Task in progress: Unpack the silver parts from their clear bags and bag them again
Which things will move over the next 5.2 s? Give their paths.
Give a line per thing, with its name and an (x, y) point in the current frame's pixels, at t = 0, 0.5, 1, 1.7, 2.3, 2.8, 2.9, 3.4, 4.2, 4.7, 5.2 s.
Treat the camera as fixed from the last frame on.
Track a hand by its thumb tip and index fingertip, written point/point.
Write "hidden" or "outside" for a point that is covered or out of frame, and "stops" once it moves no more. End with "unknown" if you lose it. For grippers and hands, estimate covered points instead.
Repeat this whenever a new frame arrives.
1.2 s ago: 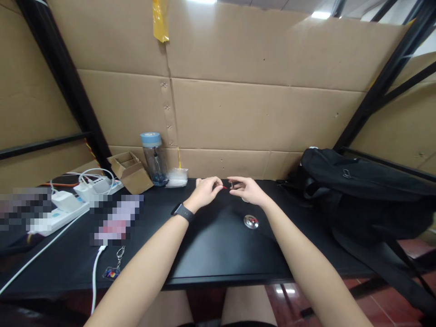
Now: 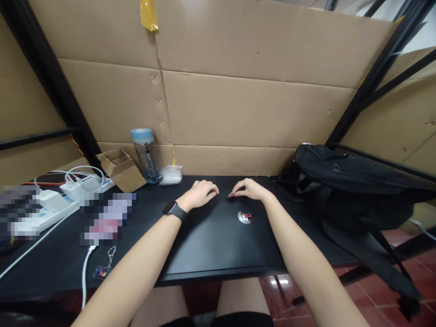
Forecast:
silver metal disc: (235, 191) (226, 189) (250, 183) hidden hidden (252, 191) stops
silver metal disc: (245, 217) (245, 217) (245, 217) (243, 217) (220, 185) (218, 184) (217, 183) (229, 178) (253, 190) (253, 191) (255, 181)
small red cap: (238, 193) (230, 192) (204, 183) hidden hidden hidden hidden hidden hidden hidden hidden
small red cap: (249, 216) (249, 216) (249, 216) (234, 201) (220, 187) (216, 184) (216, 183) (206, 186) hidden hidden hidden
left hand: (215, 193)/(218, 195) (228, 192)/(229, 190) (202, 181)/(201, 183) (204, 185)/(200, 190) (221, 188)/(221, 188) (216, 183)/(217, 186) (216, 183)/(216, 186) (203, 183)/(202, 185) (199, 187)/(198, 188) (201, 187)/(200, 186) (201, 187)/(200, 185)

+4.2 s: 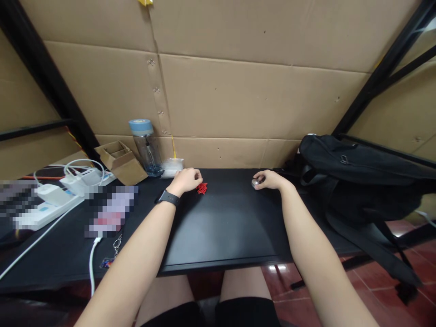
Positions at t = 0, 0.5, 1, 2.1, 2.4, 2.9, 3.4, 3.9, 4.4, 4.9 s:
silver metal disc: (256, 183) (256, 183) (258, 173) (258, 177) (256, 181) stops

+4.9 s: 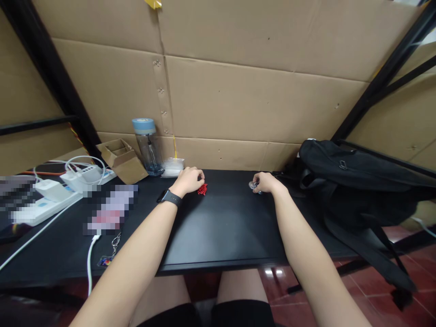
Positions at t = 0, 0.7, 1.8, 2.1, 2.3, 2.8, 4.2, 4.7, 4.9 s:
silver metal disc: (253, 185) (253, 184) (251, 183) hidden hidden hidden (225, 172) (220, 175) (220, 175)
left hand: (202, 180)/(202, 180) (202, 180)/(202, 180) (208, 181)/(206, 181) (214, 184)/(213, 181) (215, 189)/(215, 182) (214, 192)/(215, 181) (219, 175)/(218, 173) (219, 175)/(219, 176) (219, 176)/(219, 177)
right hand: (256, 193)/(254, 184) (255, 187)/(252, 180) (251, 188)/(248, 181) (240, 179)/(242, 175) (238, 180)/(240, 176) (241, 181)/(241, 176) (227, 181)/(228, 166) (222, 183)/(224, 172) (221, 184)/(222, 174)

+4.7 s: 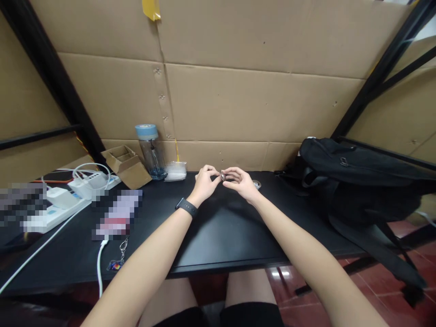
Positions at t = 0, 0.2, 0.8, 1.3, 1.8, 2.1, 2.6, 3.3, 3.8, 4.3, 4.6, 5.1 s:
silver metal disc: (223, 176) (223, 176) (224, 181) (226, 183) (228, 181) (227, 179) (228, 176) (227, 177) (227, 178) (226, 184) (227, 186) (230, 189)
small red cap: (220, 175) (221, 176) (223, 182) hidden hidden hidden (227, 179) (225, 179) (225, 179) (228, 182) (230, 184) (232, 188)
left hand: (221, 177)/(221, 178) (221, 178)/(221, 179) (222, 182)/(223, 183) (223, 183)/(226, 185) (225, 180)/(227, 183) (224, 179)/(227, 182) (226, 179)/(229, 179) (223, 179)/(225, 179) (223, 179)/(225, 179) (221, 181)/(227, 176) (229, 190)/(232, 186) (207, 186)/(209, 187)
right hand: (225, 184)/(226, 173) (224, 185)/(225, 176) (227, 181)/(224, 182) (229, 184)/(228, 187) (228, 181)/(229, 184) (228, 182)/(231, 185) (228, 183)/(232, 178) (227, 184)/(230, 178) (230, 176)/(227, 179) (228, 182)/(230, 186) (232, 180)/(232, 183) (249, 186)/(246, 180)

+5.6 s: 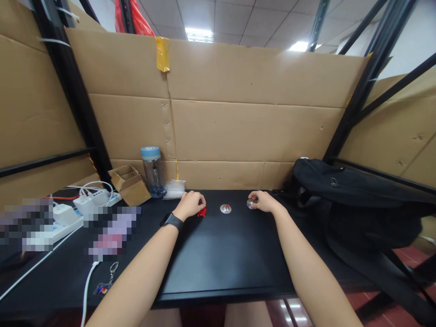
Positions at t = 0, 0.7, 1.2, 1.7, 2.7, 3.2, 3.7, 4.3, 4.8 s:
silver metal disc: (251, 203) (223, 194) (222, 194) (222, 193) (224, 197) (228, 207) (239, 214) stops
small red cap: hidden (220, 194) (220, 196) (220, 195) (222, 198) (227, 204) (241, 210) stops
left hand: (204, 204)/(204, 206) (218, 196)/(220, 196) (221, 196)/(221, 194) (220, 194)/(220, 196) (221, 197)/(221, 198) (224, 211)/(227, 204) (201, 202)/(203, 203) (185, 198)/(189, 190) (170, 190)/(173, 181)
right hand: (253, 207)/(249, 200) (224, 201)/(225, 188) (224, 202)/(225, 187) (223, 203)/(225, 188) (224, 199)/(224, 202) (231, 203)/(231, 205) (244, 207)/(243, 210) (243, 205)/(239, 203) (243, 205)/(239, 203)

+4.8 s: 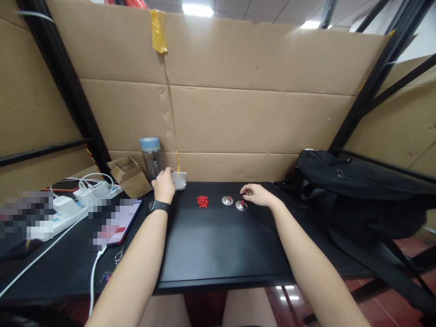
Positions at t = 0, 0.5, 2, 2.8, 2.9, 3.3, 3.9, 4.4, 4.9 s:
small clear plastic bag: (173, 176) (216, 192) (222, 193) (219, 193) (219, 193) (220, 194) (218, 195) (221, 194) (222, 202)
left hand: (171, 182)/(174, 173) (214, 186)/(217, 182) (218, 187)/(219, 183) (218, 184)/(212, 180) (218, 185)/(213, 180) (219, 187)/(216, 185) (213, 198)/(215, 192) (218, 197)/(218, 192) (217, 200)/(218, 201)
right hand: (245, 197)/(241, 195) (243, 198)/(240, 196) (269, 164)/(265, 164) (224, 189)/(226, 191) (223, 189)/(225, 191) (225, 188)/(226, 183) (226, 204)/(225, 195) (226, 200)/(223, 191) (231, 213)/(229, 206)

